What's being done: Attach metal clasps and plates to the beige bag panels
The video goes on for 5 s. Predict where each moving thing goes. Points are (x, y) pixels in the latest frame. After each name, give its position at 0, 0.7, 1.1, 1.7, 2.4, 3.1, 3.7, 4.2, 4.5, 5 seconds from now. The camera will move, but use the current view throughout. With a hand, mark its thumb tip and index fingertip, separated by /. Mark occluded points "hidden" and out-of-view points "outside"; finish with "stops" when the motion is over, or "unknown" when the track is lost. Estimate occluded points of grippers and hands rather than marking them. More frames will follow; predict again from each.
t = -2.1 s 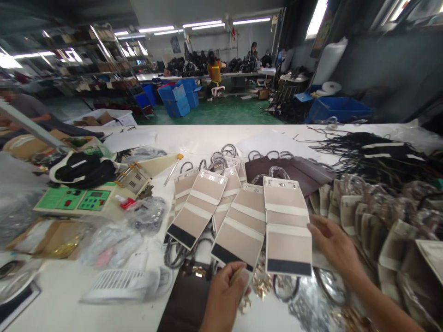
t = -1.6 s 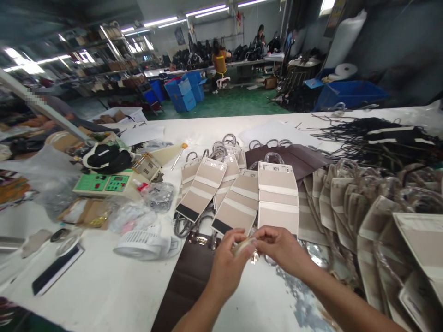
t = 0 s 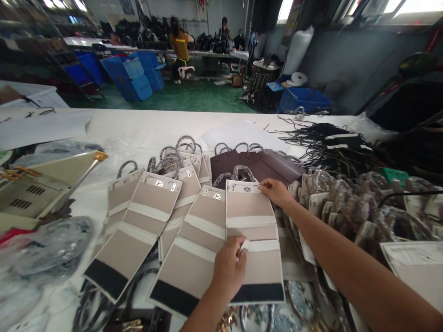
beige bag panel with black end strip: (255, 240) (255, 240) (255, 240) (255, 240) (255, 240) (255, 240) (253, 238) (269, 238) stops
pale adhesive tape strip: (242, 249) (244, 273) (241, 261) (237, 246) (232, 275) (228, 255) (226, 243) (227, 319) outside (215, 290)
left hand: (243, 252)/(247, 240) (253, 269)/(246, 278) (250, 263)/(251, 276) (241, 249)/(245, 242) (238, 270)/(234, 274) (226, 225)/(229, 231) (228, 242)/(233, 244) (245, 247)/(244, 244) (228, 266)/(212, 239) (224, 268)/(214, 242)
right hand: (261, 187)/(261, 186) (257, 266)/(254, 269) (256, 234)/(255, 239) (245, 186)/(246, 180) (241, 273)/(237, 277) (228, 192)/(227, 193) (229, 185)/(230, 181) (245, 233)/(244, 223) (228, 278)/(224, 256) (213, 277)/(225, 274)

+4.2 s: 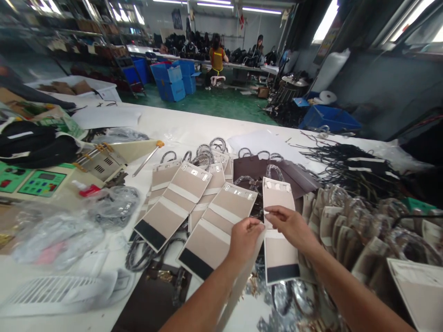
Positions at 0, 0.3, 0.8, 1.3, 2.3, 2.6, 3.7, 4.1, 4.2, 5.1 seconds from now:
pale adhesive tape strip: (246, 271) (235, 287) (239, 250) (241, 225) (232, 233) (237, 231) (235, 237) (235, 240) (234, 240) (228, 247)
left hand: (264, 226)/(263, 225) (253, 232)/(238, 217) (247, 238)/(239, 220) (240, 222)/(242, 226) (238, 230)/(238, 224) (241, 237)/(240, 227) (234, 228)/(236, 232) (235, 228)/(236, 233) (235, 229)/(236, 234) (232, 236)/(235, 231)
right hand: (266, 215)/(264, 211) (253, 239)/(247, 229) (241, 237)/(248, 240) (245, 217)/(247, 220) (248, 197)/(248, 195) (244, 230)/(243, 233) (241, 188)/(242, 178) (249, 191)/(250, 183) (247, 196)/(249, 185) (234, 188)/(239, 179)

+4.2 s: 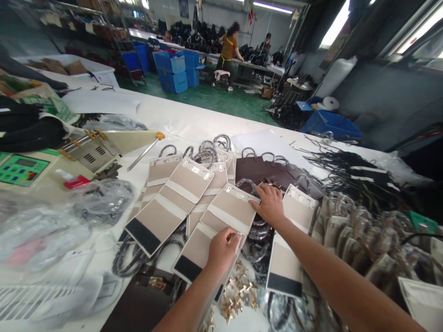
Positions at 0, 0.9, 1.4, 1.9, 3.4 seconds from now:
pale adhesive tape strip: (237, 247) (231, 255) (230, 235) (232, 223) (214, 279)
left hand: (239, 235)/(239, 240) (237, 244)/(239, 237) (234, 234)/(230, 234) (230, 222)/(232, 226) (224, 239)/(221, 244)
right hand: (253, 199)/(255, 188) (239, 190)/(245, 180) (238, 230)/(238, 233) (235, 198)/(235, 202) (225, 215)/(223, 211)

